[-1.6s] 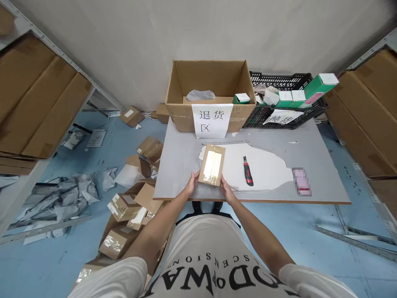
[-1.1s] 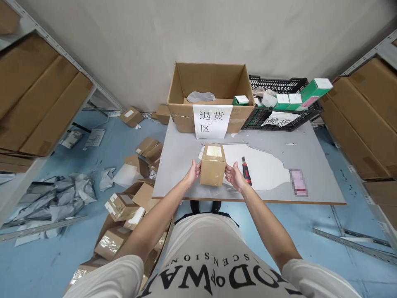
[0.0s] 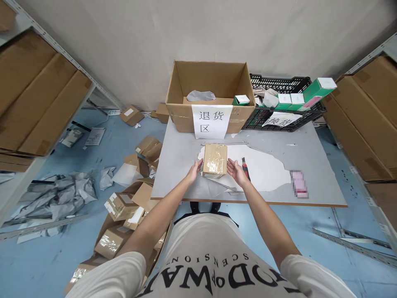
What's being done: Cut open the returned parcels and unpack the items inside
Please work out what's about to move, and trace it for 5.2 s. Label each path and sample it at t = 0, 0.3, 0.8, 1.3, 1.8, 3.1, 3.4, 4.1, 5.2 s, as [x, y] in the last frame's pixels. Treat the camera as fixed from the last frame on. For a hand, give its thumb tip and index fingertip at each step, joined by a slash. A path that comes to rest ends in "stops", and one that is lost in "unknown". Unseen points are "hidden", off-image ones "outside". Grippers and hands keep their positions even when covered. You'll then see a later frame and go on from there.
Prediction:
left hand: [196, 159]/[205, 159] [204, 177]/[206, 169] [204, 163]/[210, 166] [202, 162]/[206, 167] [192, 146]/[200, 149] [184, 155]/[197, 159] [195, 159]/[195, 159] [212, 171]/[208, 147] [208, 173]/[208, 149]
right hand: [236, 160]/[228, 159] [221, 179]/[221, 171] [225, 159]/[226, 169] [218, 159]/[222, 168] [234, 173]/[234, 168] [237, 147]/[225, 156] unknown

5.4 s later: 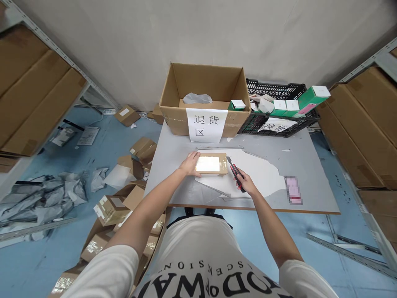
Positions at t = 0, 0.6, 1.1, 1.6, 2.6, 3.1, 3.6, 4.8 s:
small cardboard parcel: [211, 164] [211, 164] [211, 164] [211, 164] [211, 164] [208, 166] [206, 169] [200, 166]
red and black utility knife: [236, 175] [236, 173] [238, 173] [239, 172] [247, 183] [228, 175] hidden [218, 186]
left hand: [201, 178]/[202, 154] [201, 178]/[202, 154] [201, 177]/[201, 153] [202, 176]/[201, 153] [201, 177]/[201, 153] [190, 153]/[195, 160] [189, 161]/[200, 166] [186, 140]/[192, 144]
right hand: [237, 174]/[235, 167] [236, 172]/[235, 165] [238, 172]/[236, 165] [238, 171]/[236, 165] [249, 184]/[249, 176] [231, 174]/[232, 169] unknown

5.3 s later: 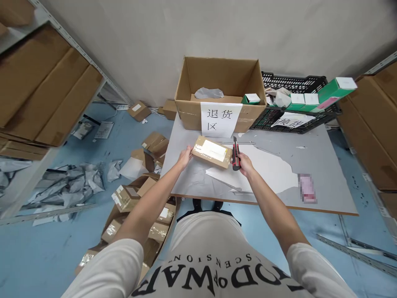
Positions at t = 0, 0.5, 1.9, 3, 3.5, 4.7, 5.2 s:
red and black utility knife: [236, 155] [236, 150] [245, 166] [259, 169] [216, 151] [205, 153] [211, 153]
left hand: [189, 144]/[196, 147] [195, 158]/[191, 154] [203, 168]/[203, 146] [204, 168]/[204, 145] [210, 181]/[208, 161] unknown
right hand: [237, 155]/[235, 154] [237, 151]/[235, 148] [247, 168]/[240, 161] [260, 173]/[258, 162] [222, 155]/[214, 147] [215, 154]/[203, 151] [219, 156]/[209, 153]

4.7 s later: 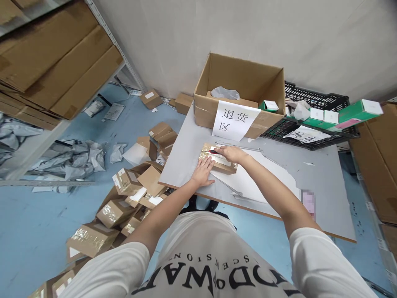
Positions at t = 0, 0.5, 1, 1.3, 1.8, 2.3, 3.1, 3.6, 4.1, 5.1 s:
red and black utility knife: [216, 151] [223, 153] [238, 159] [242, 161] [258, 168] [279, 166] [260, 174] [262, 168] stops
right hand: [225, 155]/[213, 150] [228, 157]/[218, 152] [244, 164]/[231, 159] [248, 166]/[234, 160] [265, 173]/[251, 166] [277, 175]/[277, 163] [253, 184]/[256, 176] [231, 159]/[234, 147] [220, 158]/[221, 149] [227, 141]/[232, 147]

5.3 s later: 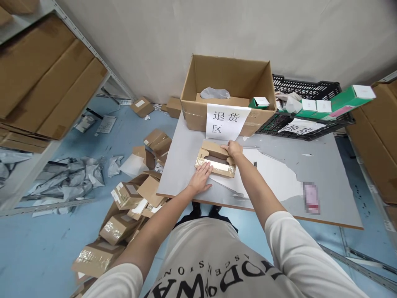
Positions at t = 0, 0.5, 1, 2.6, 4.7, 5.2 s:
right hand: [221, 144]/[228, 146] [229, 150]/[231, 140] [229, 172]/[226, 164] [230, 159]/[231, 157] unknown

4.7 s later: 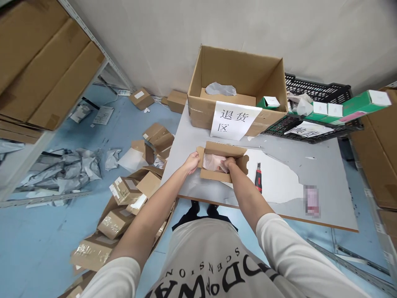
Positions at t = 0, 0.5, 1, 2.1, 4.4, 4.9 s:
small cardboard parcel: [220, 163] [222, 164] [223, 164] [226, 167] stops
white foam packing sheet: hidden hidden [218, 164] [228, 163] [157, 166] [157, 166]
left hand: [202, 162]/[205, 155] [203, 162]/[205, 156] [207, 160]/[207, 156] [213, 153]/[207, 139] [197, 147]/[201, 143] [208, 153]/[203, 149]

